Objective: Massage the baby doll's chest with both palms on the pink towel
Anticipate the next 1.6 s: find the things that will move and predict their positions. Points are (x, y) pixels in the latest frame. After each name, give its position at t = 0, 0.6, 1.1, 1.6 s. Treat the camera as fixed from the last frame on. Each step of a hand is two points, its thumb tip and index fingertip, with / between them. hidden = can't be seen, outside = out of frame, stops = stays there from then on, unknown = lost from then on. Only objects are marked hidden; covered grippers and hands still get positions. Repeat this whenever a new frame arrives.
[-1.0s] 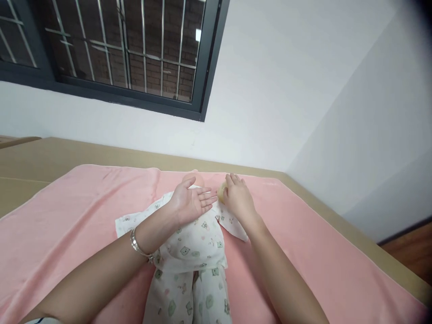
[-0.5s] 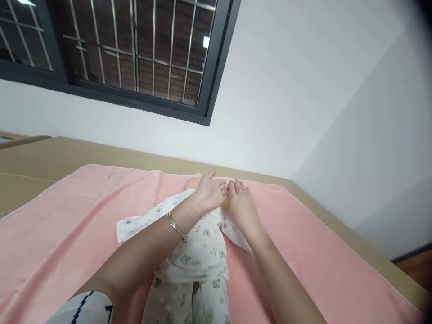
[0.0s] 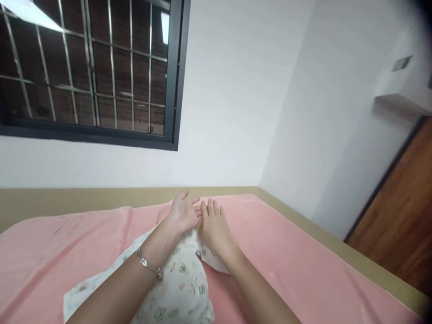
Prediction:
left hand: (190, 192)/(201, 197) (188, 189)/(200, 194) (174, 220)/(190, 223) (156, 220)/(178, 213)

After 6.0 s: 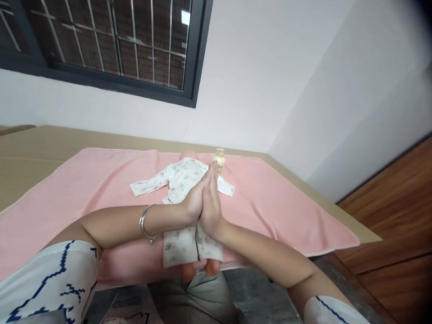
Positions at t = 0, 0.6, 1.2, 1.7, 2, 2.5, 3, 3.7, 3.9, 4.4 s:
left hand: (209, 169)/(215, 159) (189, 155)/(196, 159) (185, 159)/(186, 154) (186, 163)/(186, 158) (188, 167)/(192, 163) (189, 170)/(188, 163) (193, 174)/(193, 167) (192, 176)/(193, 167) (190, 168)/(190, 164) (192, 173)/(193, 165)

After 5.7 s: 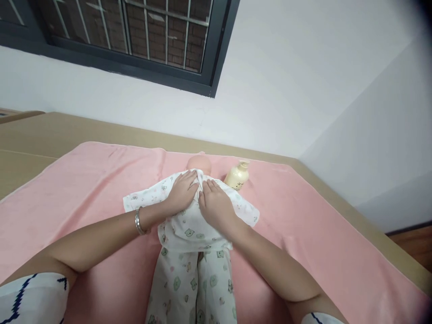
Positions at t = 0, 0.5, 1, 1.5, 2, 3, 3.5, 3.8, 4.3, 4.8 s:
left hand: (196, 183)/(199, 174) (197, 185)/(197, 176) (196, 183)/(197, 175) (198, 192)/(198, 179) (200, 193)/(201, 181) (198, 182)/(198, 174) (198, 188)/(198, 177) (198, 188)/(199, 178) (191, 185)/(195, 176) (192, 186)/(196, 177)

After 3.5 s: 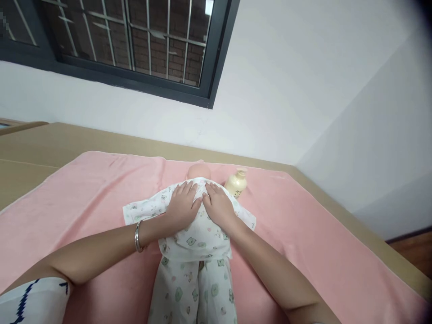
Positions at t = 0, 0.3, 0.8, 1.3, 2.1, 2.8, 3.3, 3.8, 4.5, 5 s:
left hand: (198, 196)/(197, 185) (197, 197)/(198, 186) (190, 193)/(194, 184) (191, 195)/(195, 185) (218, 158)/(228, 167) (203, 168)/(214, 176) (200, 182)/(223, 187) unknown
right hand: (204, 192)/(205, 183) (203, 195)/(204, 185) (200, 197)/(200, 182) (198, 202)/(196, 187) (243, 180)/(239, 165) (228, 189)/(230, 173) (194, 215)/(211, 177) (166, 262)/(185, 204) (186, 232)/(178, 204) (200, 198)/(205, 187)

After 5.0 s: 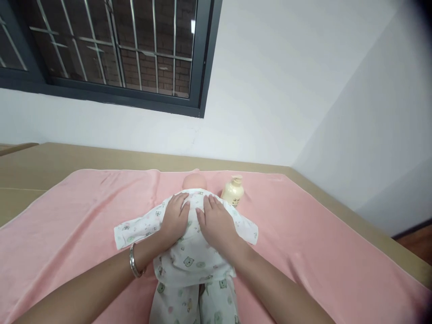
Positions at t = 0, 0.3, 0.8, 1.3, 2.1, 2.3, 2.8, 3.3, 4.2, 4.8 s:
left hand: (187, 200)/(190, 194) (186, 202)/(191, 196) (192, 208)/(191, 197) (191, 205)/(191, 195) (192, 204)/(192, 194) (192, 208)/(194, 198) (194, 207)/(193, 197) (193, 207)/(194, 197) (192, 209)/(191, 197) (194, 214)/(194, 200)
right hand: (197, 211)/(202, 198) (193, 211)/(193, 198) (197, 207)/(202, 196) (197, 208)/(198, 200) (200, 202)/(200, 192) (199, 205)/(199, 194) stops

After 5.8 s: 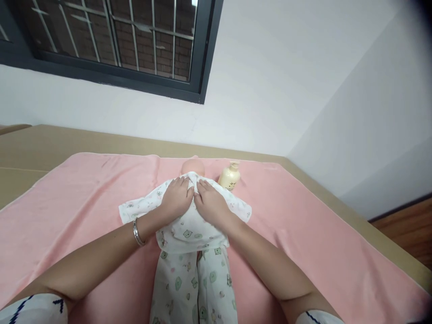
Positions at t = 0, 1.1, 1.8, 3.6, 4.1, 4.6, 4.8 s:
left hand: (190, 186)/(189, 180) (188, 186)/(189, 176) (229, 178)/(234, 178) (180, 227)/(184, 188) (200, 302)/(196, 200) (171, 186)/(181, 157) (187, 175)/(192, 165)
right hand: (196, 192)/(195, 183) (196, 189)/(195, 174) (242, 164)/(238, 156) unknown

